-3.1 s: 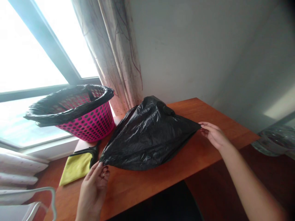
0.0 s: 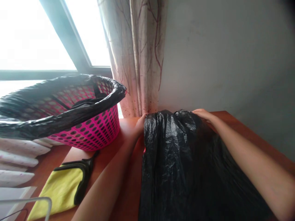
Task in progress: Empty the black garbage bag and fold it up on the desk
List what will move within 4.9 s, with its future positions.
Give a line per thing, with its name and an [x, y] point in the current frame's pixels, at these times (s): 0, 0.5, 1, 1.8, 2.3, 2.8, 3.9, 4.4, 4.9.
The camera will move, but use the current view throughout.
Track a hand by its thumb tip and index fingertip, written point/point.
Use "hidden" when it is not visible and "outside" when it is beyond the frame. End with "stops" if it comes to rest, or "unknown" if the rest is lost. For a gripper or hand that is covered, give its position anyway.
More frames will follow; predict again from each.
black plastic garbage bag: hidden [189, 165] [192, 166] [196, 170] [193, 168] [191, 171] [187, 177] [183, 173] [181, 178]

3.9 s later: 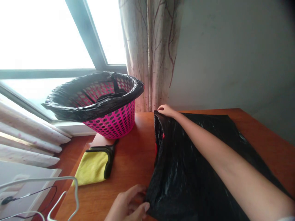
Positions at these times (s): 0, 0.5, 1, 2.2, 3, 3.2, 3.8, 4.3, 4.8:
black plastic garbage bag: [199, 165] [194, 164] [193, 165] [201, 163] [202, 165] [202, 165] [193, 163] [194, 170] [199, 176]
right hand: [159, 112]/[157, 112] [166, 105]/[165, 106] [166, 106]/[164, 107] [166, 106]/[167, 106] [169, 106]/[169, 107] [170, 106]/[170, 107] [167, 104]/[165, 103] [160, 117]/[160, 110] [235, 148]/[227, 139]

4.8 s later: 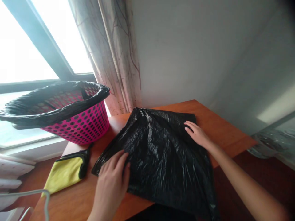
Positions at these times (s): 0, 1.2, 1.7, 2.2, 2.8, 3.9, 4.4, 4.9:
black plastic garbage bag: [161, 153] [160, 145] [148, 142] [151, 143] [149, 142] [152, 151] [149, 156] [138, 154]
left hand: [128, 164]/[128, 154] [162, 149]/[164, 137] [178, 112]/[175, 109] [154, 118]/[155, 118] [191, 183]/[193, 182] [142, 163]/[142, 151] [124, 177]/[122, 163] [93, 172]/[90, 164]
right hand: [186, 128]/[182, 123] [185, 118]/[184, 114] [185, 125]/[182, 120] [185, 124]/[183, 119] [193, 121]/[192, 118] unknown

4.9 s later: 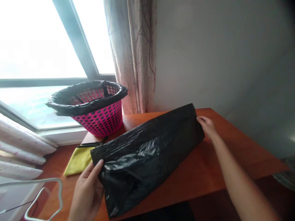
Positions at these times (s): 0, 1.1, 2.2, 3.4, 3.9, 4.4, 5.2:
black plastic garbage bag: [147, 153] [157, 148] [154, 155] [138, 138] [146, 145] [170, 153] [166, 152]
left hand: [108, 161]/[106, 154] [140, 176]/[135, 186] [114, 176]/[113, 170] [109, 149]/[106, 145] [123, 161]/[122, 157] [136, 157]/[140, 152] [140, 161]/[142, 160]
right hand: [196, 119]/[195, 120] [204, 126]/[200, 123] [190, 123]/[189, 124] [167, 104]/[166, 103] [164, 129]/[161, 125] [172, 127]/[169, 124] [159, 129]/[156, 130]

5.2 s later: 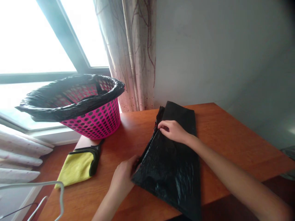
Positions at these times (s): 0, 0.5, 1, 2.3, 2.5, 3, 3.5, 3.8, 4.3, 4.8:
black plastic garbage bag: [171, 157] [168, 155] [164, 157] [160, 160] [162, 157] [159, 155] [160, 154] [159, 155] [153, 154] [152, 154]
left hand: [142, 167]/[144, 165] [136, 166]/[139, 157] [133, 157]/[137, 150] [130, 164]/[134, 159] [149, 166]/[150, 161] [150, 187]/[149, 162] [144, 187]/[148, 162] [141, 170]/[147, 157] [146, 196]/[159, 181] [168, 214]/[173, 202]
right hand: [162, 130]/[158, 131] [151, 135]/[147, 136] [151, 135]/[148, 137] [141, 146]/[138, 145] [144, 127]/[139, 127] [139, 124]/[139, 117] [149, 111]/[149, 107] [168, 119]/[165, 116] [172, 124]/[170, 120] [182, 140]/[174, 142]

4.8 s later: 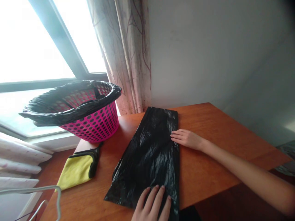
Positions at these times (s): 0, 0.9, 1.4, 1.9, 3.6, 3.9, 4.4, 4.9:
black plastic garbage bag: [150, 155] [150, 146] [149, 144] [144, 145] [147, 159] [151, 155] stops
left hand: [166, 212]/[171, 199] [126, 188]/[135, 175] [112, 171]/[114, 167] [105, 163]/[108, 158] unknown
right hand: [178, 140]/[171, 142] [182, 134]/[176, 136] [195, 129]/[193, 117] [192, 125]/[189, 121] [189, 124]/[186, 120] [175, 131]/[172, 126] [173, 134]/[171, 127] [171, 135]/[169, 125]

